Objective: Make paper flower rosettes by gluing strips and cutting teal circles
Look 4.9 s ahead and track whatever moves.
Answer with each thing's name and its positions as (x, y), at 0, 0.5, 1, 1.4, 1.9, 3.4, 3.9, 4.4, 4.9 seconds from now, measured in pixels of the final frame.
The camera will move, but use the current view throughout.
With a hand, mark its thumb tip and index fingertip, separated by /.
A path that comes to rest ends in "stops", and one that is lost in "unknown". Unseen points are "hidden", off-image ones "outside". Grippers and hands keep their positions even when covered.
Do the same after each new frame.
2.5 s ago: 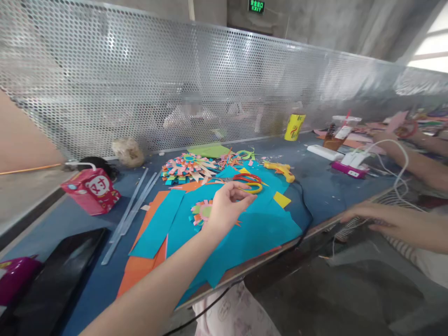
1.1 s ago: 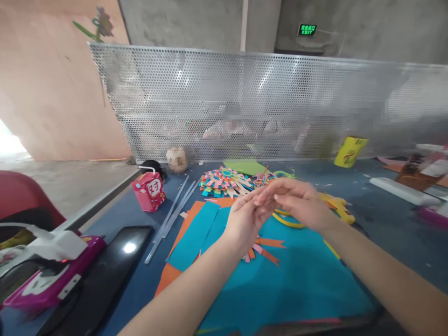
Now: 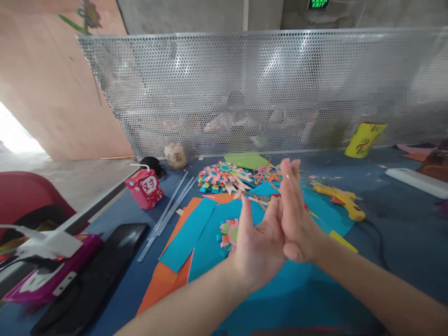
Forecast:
right hand: (276, 272)/(280, 193) (223, 333)/(218, 247) outside/(157, 285) (258, 217)/(253, 177) (278, 269)/(262, 219) (285, 257)/(284, 252) (285, 287)/(272, 272) (298, 277)/(280, 261) (314, 296)/(292, 269)

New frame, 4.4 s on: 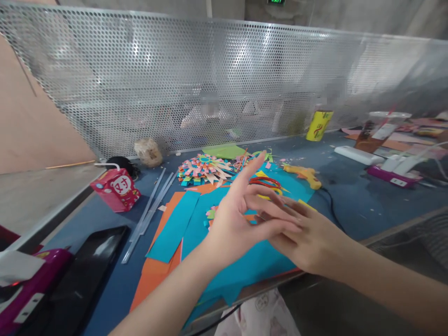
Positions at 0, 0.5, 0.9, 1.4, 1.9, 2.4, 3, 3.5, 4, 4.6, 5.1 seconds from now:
left hand: (294, 221)/(266, 156) (258, 191)/(229, 148) (270, 197)/(253, 162) (296, 246)/(304, 196) (290, 237)/(289, 192) (252, 191)/(237, 164) (278, 213)/(256, 177) (299, 240)/(304, 215) (379, 323)/(392, 278) (289, 215)/(265, 188) (241, 181)/(231, 166)
right hand: (273, 234)/(259, 227) (285, 245)/(269, 231) (308, 301)/(278, 276) (302, 292)/(276, 284) (302, 284)/(273, 266) (305, 212)/(293, 204) (304, 189)/(284, 189) (322, 180)/(305, 170) (321, 165)/(312, 160) (303, 174)/(278, 176) (308, 167)/(282, 170)

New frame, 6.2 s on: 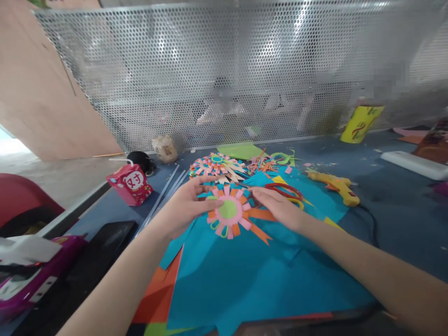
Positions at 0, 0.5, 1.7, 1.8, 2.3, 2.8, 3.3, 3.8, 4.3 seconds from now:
multicolored paper rosette with green center and orange tails: (228, 210) (202, 172) (196, 173) (195, 172) (193, 173) (192, 174) (189, 174) (187, 174) (183, 175)
left hand: (224, 199)/(219, 179) (193, 173)/(187, 157) (188, 173)/(180, 161) (188, 173)/(179, 162) (187, 172)/(178, 162) (187, 173)/(176, 162) (184, 172)/(173, 161) stops
right hand: (250, 190)/(242, 196) (248, 213)/(237, 205) (242, 223)/(236, 206) (243, 224)/(234, 209) (244, 224)/(235, 208) (246, 233)/(226, 229) (245, 225)/(230, 216) (246, 234)/(228, 227) (244, 230)/(231, 221)

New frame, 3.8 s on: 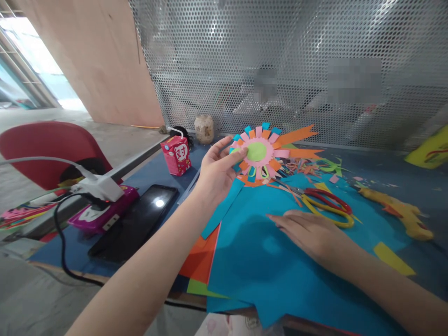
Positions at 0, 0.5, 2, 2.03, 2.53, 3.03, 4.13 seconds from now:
multicolored paper rosette with green center and orange tails: (258, 152) (257, 151) (257, 152) (256, 151) (257, 152) (264, 160) (288, 178)
left hand: (245, 150)/(235, 138) (244, 149)/(233, 137) (244, 150)/(234, 137) (244, 150)/(233, 137) (245, 151)/(236, 137) (256, 157)/(245, 141) (266, 197)/(284, 199)
right hand: (288, 229)/(269, 217) (283, 224)/(270, 211) (285, 222)/(268, 209) (285, 221)/(268, 206) (285, 220)/(268, 205) (300, 206)/(287, 191) (339, 185)/(334, 181)

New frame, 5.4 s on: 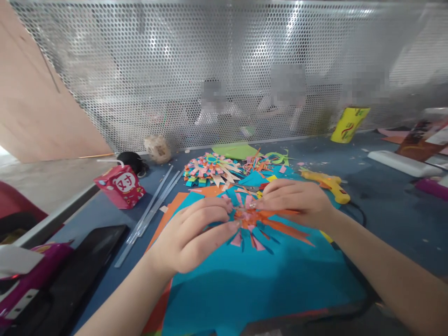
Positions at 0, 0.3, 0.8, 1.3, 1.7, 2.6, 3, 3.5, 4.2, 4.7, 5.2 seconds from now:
multicolored paper rosette with green center and orange tails: (246, 217) (242, 213) (246, 216) (241, 210) (235, 205) (235, 198) (238, 200) (227, 190) (224, 205) (220, 223) (225, 233)
left hand: (224, 234)/(241, 231) (212, 226)/(233, 218) (218, 229)/(237, 220) (224, 224)/(237, 218) (223, 213)/(232, 206) (219, 207)/(230, 197) (220, 209)/(234, 196) (214, 204)/(220, 173) (212, 189)/(205, 171) (221, 200)/(220, 183) (236, 216)/(226, 180)
right hand: (272, 213)/(260, 209) (275, 207)/(262, 204) (276, 189)/(268, 177) (267, 198)/(254, 187) (265, 221)/(271, 233) (263, 205)/(257, 202) (261, 205)/(246, 186) (259, 202)/(242, 187) (322, 149)/(321, 172) (264, 178)/(255, 171) (228, 207)/(237, 198)

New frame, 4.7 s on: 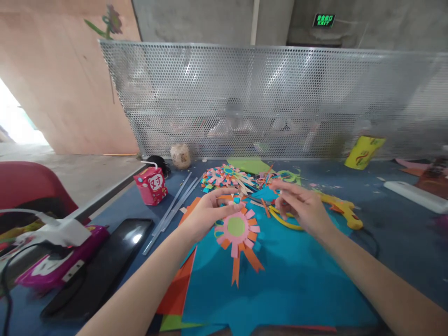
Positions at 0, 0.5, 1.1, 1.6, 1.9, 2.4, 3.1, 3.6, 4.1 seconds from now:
multicolored paper rosette with green center and orange tails: (237, 228) (239, 237) stops
left hand: (243, 206)/(240, 192) (254, 221)/(246, 190) (241, 206)/(245, 200) (240, 201)/(237, 197) (247, 215)/(259, 207) (246, 211)/(249, 201) (250, 212)/(250, 196) (252, 215)/(252, 195) (250, 218)/(263, 207)
right hand: (280, 192)/(271, 185) (247, 213)/(255, 207) (251, 207)/(255, 204) (255, 208)/(246, 200) (250, 214)/(243, 219) (253, 213)/(246, 221) (251, 217)/(242, 223) (252, 218)/(246, 216) (250, 222)/(244, 222)

